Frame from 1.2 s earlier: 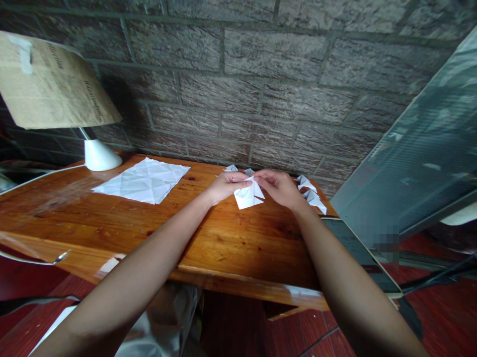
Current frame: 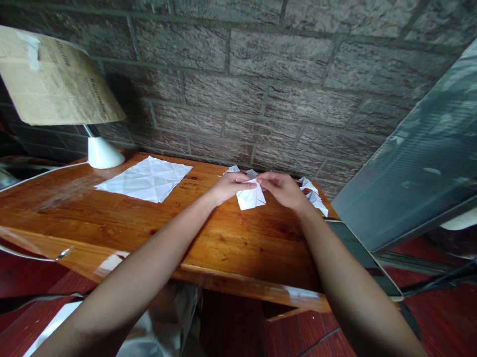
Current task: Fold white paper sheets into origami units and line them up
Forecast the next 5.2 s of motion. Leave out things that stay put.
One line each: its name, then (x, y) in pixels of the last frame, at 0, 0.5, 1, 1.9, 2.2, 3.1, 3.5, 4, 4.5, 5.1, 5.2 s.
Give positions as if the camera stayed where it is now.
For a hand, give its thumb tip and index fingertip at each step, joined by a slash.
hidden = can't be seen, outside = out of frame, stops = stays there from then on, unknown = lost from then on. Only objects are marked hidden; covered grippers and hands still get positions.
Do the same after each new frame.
folded white paper origami unit: (250, 195) (251, 196) (250, 195) (252, 190) (252, 189) (254, 184) stops

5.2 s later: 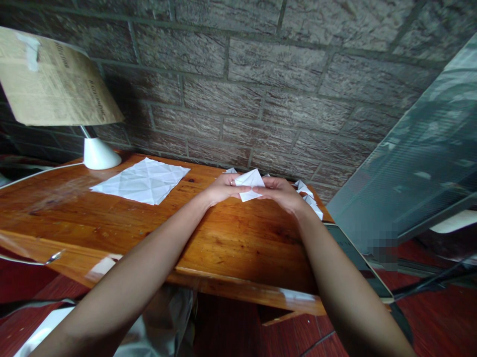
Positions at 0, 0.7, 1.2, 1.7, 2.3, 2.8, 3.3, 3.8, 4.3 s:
folded white paper origami unit: (250, 185) (247, 183) (247, 185) (246, 189) (246, 188) (244, 188) (249, 189) (249, 192) (250, 196)
left hand: (253, 190)/(253, 184) (251, 189)/(250, 182) (249, 180)/(247, 179) (249, 184)/(247, 181) (249, 184)/(247, 185) (249, 188)/(245, 187) (249, 195)/(247, 191) (252, 191)/(250, 190) (253, 198)/(250, 196)

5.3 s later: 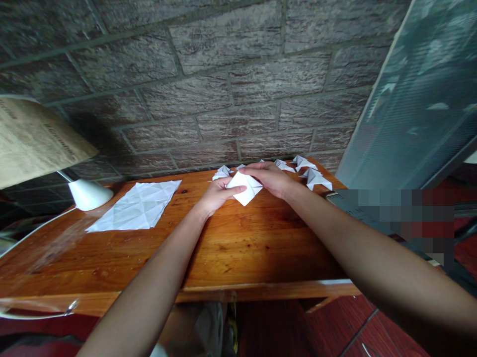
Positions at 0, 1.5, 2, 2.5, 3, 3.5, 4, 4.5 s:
folded white paper origami unit: (244, 187) (244, 190) (246, 195) stops
left hand: (246, 188)/(246, 184) (248, 191)/(247, 187) (250, 194)/(248, 192) stops
right hand: (240, 172)/(238, 173) (247, 174)/(243, 176) (250, 179)/(245, 181) (249, 177)/(248, 184) (251, 183)/(248, 185) (249, 180)/(248, 184) (247, 178)/(249, 185) (244, 175)/(244, 184)

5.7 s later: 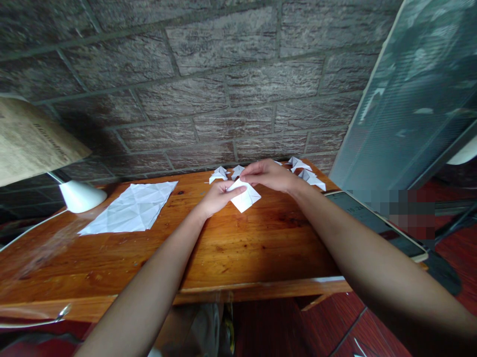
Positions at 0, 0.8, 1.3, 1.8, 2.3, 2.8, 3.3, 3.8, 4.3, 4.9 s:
folded white paper origami unit: (244, 195) (239, 183) (232, 177) (235, 177) (237, 179) (225, 174) (226, 173) (229, 172) (228, 170) (230, 164)
left hand: (246, 189)/(246, 193) (241, 185)/(238, 175) (232, 176)/(227, 165) (233, 174)/(235, 170) (237, 181)/(238, 172) (227, 176)/(220, 171) (230, 176)/(226, 168) (228, 173)/(228, 165) stops
right hand: (242, 181)/(239, 180) (241, 171)/(242, 170) (235, 170)/(242, 177) (240, 165)/(248, 177) (240, 168)/(252, 178) (232, 192)/(230, 183) (232, 188)/(229, 180) (231, 186)/(231, 180) (230, 185)/(228, 179) (233, 175)/(234, 177)

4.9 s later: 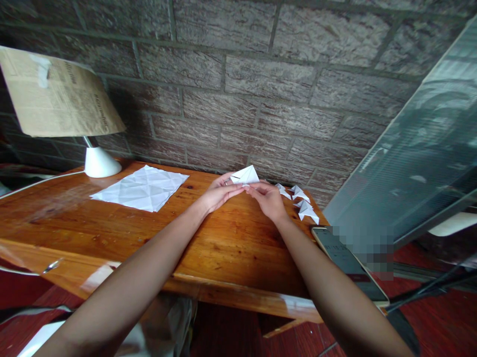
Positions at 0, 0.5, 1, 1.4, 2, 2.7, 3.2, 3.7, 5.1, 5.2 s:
folded white paper origami unit: (245, 178) (247, 180) (249, 181) (250, 183) (252, 186) (247, 189) (249, 188) (251, 188) (247, 193) (246, 191)
left hand: (242, 187)/(242, 174) (245, 190)/(244, 179) (244, 188)/(246, 178) (244, 183)/(245, 181) (245, 184)/(242, 182) (244, 183)/(244, 183) (247, 190)/(248, 188) (247, 188)/(248, 187) (245, 187)/(244, 185) (244, 187)/(243, 183)
right hand: (246, 187)/(245, 189) (248, 186)/(256, 171) (247, 187)/(248, 182) (245, 187)/(247, 180) (243, 192)/(248, 181) (246, 188)/(243, 188) (248, 186)/(245, 182) (249, 187)/(246, 187) (244, 191)/(241, 189) (245, 189)/(241, 188)

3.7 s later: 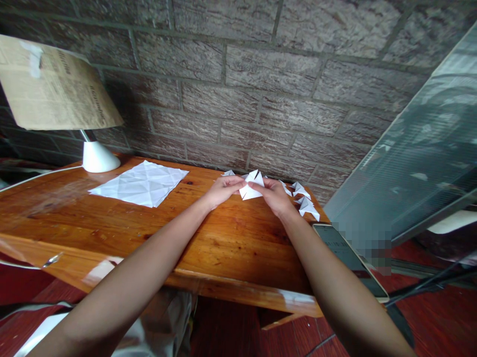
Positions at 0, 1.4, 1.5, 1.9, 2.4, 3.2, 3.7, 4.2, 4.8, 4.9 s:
folded white paper origami unit: (252, 184) (247, 189) (247, 187) (249, 189) (249, 189) (251, 196) (256, 190) (253, 188) stops
left hand: (248, 184)/(249, 183) (246, 183)/(245, 181) (245, 183)/(244, 179) (247, 186)/(248, 180) (247, 188)/(248, 181) (249, 194)/(250, 192) (250, 184)/(252, 185) unknown
right hand: (250, 183)/(246, 183) (245, 187)/(242, 185) (246, 185)/(242, 184) (248, 184)/(246, 187) (248, 182)/(246, 188) (250, 181)/(249, 184) (258, 174)/(258, 179) stops

